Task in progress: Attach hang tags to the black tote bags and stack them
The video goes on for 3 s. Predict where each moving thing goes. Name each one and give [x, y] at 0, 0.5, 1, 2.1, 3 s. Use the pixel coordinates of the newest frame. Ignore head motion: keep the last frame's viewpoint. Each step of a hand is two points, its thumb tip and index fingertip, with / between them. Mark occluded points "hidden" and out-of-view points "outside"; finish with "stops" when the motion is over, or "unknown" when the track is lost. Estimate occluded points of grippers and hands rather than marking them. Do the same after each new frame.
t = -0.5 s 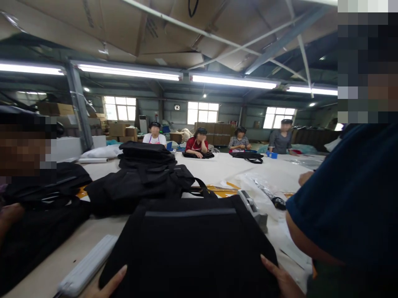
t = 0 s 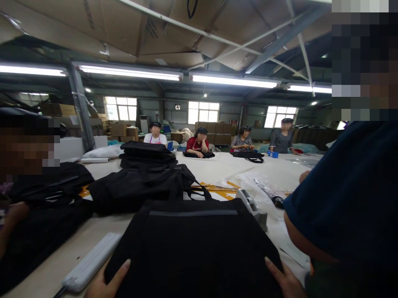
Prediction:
black tote bag with grey stripe: [194, 248] [192, 245] [190, 233] [197, 232] [198, 228]
left hand: [127, 259]/[121, 255] [128, 248]/[117, 240] [173, 235]/[172, 219] [180, 180]/[178, 181] [195, 221]/[197, 215]
right hand: [267, 261]/[262, 253] [257, 251]/[261, 233] [205, 237]/[204, 218] stops

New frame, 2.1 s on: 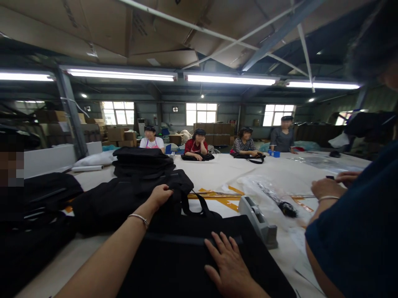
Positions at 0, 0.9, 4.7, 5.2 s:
black tote bag with grey stripe: [196, 261] [197, 256] [175, 243] [174, 244]
left hand: [174, 191]/[172, 193] [193, 248]/[195, 237] [190, 262]/[185, 246] [190, 262]/[185, 246]

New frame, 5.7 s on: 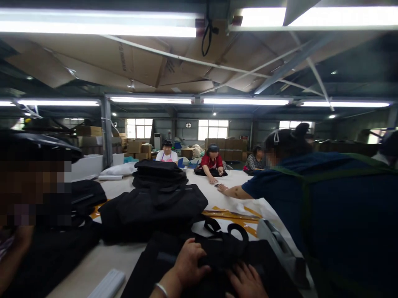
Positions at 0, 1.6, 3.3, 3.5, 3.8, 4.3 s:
black tote bag with grey stripe: [208, 269] [206, 280] [207, 290] [211, 294] [213, 285] [211, 266]
left hand: [209, 272]/[205, 262] [220, 292]/[223, 287] unknown

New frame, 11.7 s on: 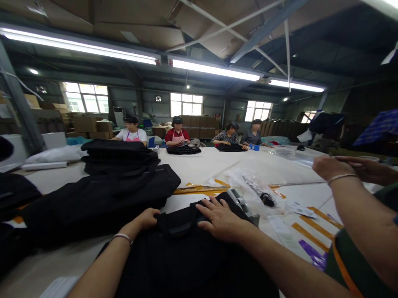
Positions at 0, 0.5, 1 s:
black tote bag with grey stripe: [187, 255] [182, 259] [182, 265]
left hand: [162, 224]/[162, 223] [161, 222]/[163, 215] [162, 249]/[162, 231]
right hand: [200, 224]/[198, 207] [205, 229]/[204, 218] [207, 227]/[205, 218]

